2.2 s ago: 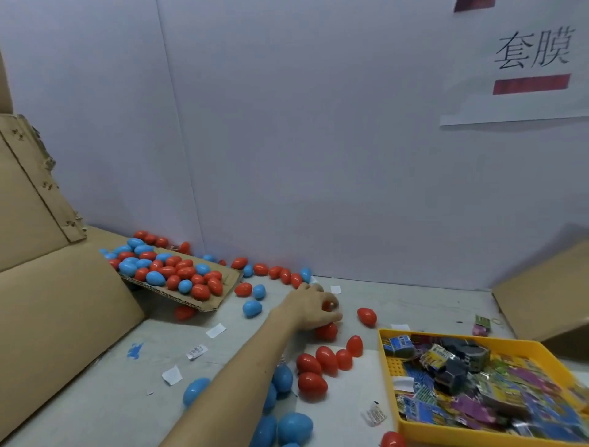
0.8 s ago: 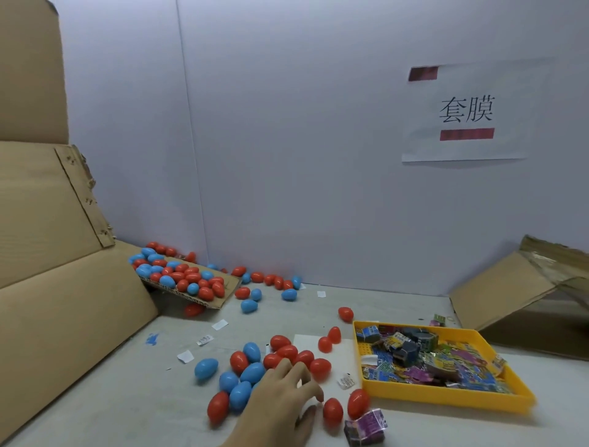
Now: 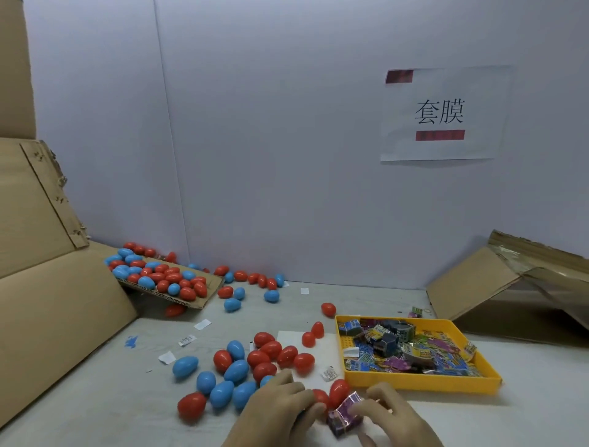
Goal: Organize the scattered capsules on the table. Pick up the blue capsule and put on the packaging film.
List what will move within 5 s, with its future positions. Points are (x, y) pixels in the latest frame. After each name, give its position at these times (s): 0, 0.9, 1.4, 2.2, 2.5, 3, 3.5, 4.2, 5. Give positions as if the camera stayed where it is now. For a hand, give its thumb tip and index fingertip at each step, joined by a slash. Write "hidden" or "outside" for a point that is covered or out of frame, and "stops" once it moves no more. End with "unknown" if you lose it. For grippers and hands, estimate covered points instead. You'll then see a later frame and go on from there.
blue capsule: hidden (314, 426) (311, 422) (312, 364) (305, 369) (307, 371) (297, 368) (305, 371) (308, 377)
purple printed film sleeve: (348, 408) (350, 423) (373, 424) (337, 342) (340, 353) (349, 353) (328, 351) (348, 354) (342, 373)
left hand: (325, 398)/(318, 396) (354, 429)/(345, 390) (349, 429)/(342, 392) (342, 350)/(344, 350) (340, 354)/(336, 350) (339, 360)/(336, 360) (324, 354)/(324, 353) (340, 361)/(336, 361) (342, 357)/(347, 366)
right hand: outside/(342, 446) (360, 442)/(361, 440) (386, 427)/(384, 433) (349, 342)/(346, 340) (348, 357)/(350, 356) (354, 356)/(360, 355) (382, 345)/(381, 340) (352, 352)/(348, 354) (343, 364)/(337, 353)

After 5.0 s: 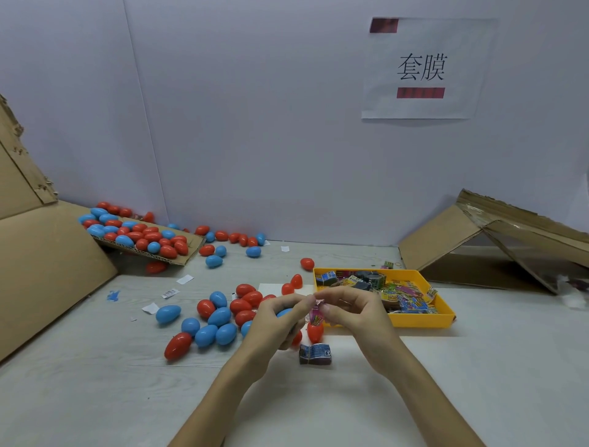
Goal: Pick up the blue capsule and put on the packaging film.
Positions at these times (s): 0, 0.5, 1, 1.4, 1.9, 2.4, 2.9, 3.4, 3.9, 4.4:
blue capsule: (285, 314) (289, 319) (302, 303) (305, 308) (303, 306) (303, 308) (304, 298) (306, 294) (307, 295) (308, 299)
purple printed film sleeve: (317, 312) (319, 305) (324, 298) (321, 300) (317, 302) (313, 305) (310, 297) (316, 293) stops
left hand: (316, 296)/(321, 304) (303, 286)/(316, 296) (302, 292)/(312, 293) (305, 292)/(316, 288) (304, 293)/(306, 293) (306, 294)/(313, 290) (304, 287)/(310, 283) (306, 296)/(306, 277) (310, 297)/(306, 280) (311, 301)/(310, 288)
right hand: (317, 303)/(313, 294) (322, 301)/(321, 286) (331, 294)/(328, 274) (327, 297)/(321, 279) (319, 301)/(319, 290) (316, 302)/(323, 286) (313, 303)/(317, 284) (317, 299)/(321, 282) (319, 299)/(321, 281) (321, 298)/(322, 282)

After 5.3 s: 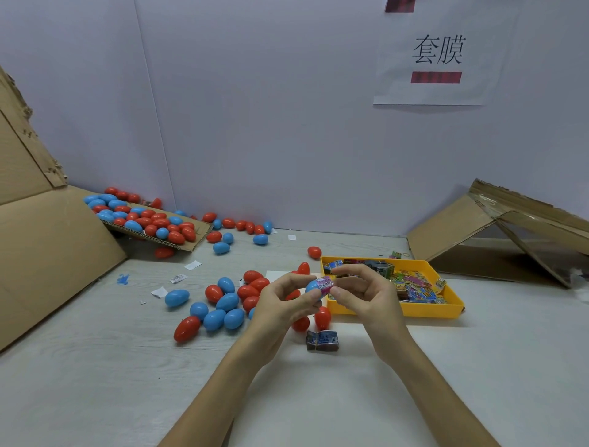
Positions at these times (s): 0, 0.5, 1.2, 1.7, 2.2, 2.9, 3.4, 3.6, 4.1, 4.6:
blue capsule: (317, 287) (318, 288) (322, 283) (319, 279) (321, 281) (318, 280) (315, 282) (316, 283) (328, 277) (391, 256)
purple printed film sleeve: (325, 285) (323, 283) (319, 274) (317, 270) (319, 274) (317, 278) (314, 279) (315, 279) (324, 276) (391, 258)
left hand: (322, 289)/(318, 278) (321, 290)/(315, 285) (316, 284)/(325, 281) (310, 272)/(336, 273) (315, 276)/(335, 275) (313, 277)/(320, 268) (309, 276)/(316, 269) (310, 278)/(317, 270) (312, 279)/(315, 274) (296, 303)/(310, 305)
right hand: (329, 288)/(331, 271) (322, 288)/(332, 272) (324, 292)/(329, 272) (321, 289)/(327, 265) (325, 289)/(330, 266) (324, 289)/(327, 268) (319, 293)/(322, 266) (320, 294)/(322, 266) (326, 282)/(328, 265) (394, 258)/(385, 259)

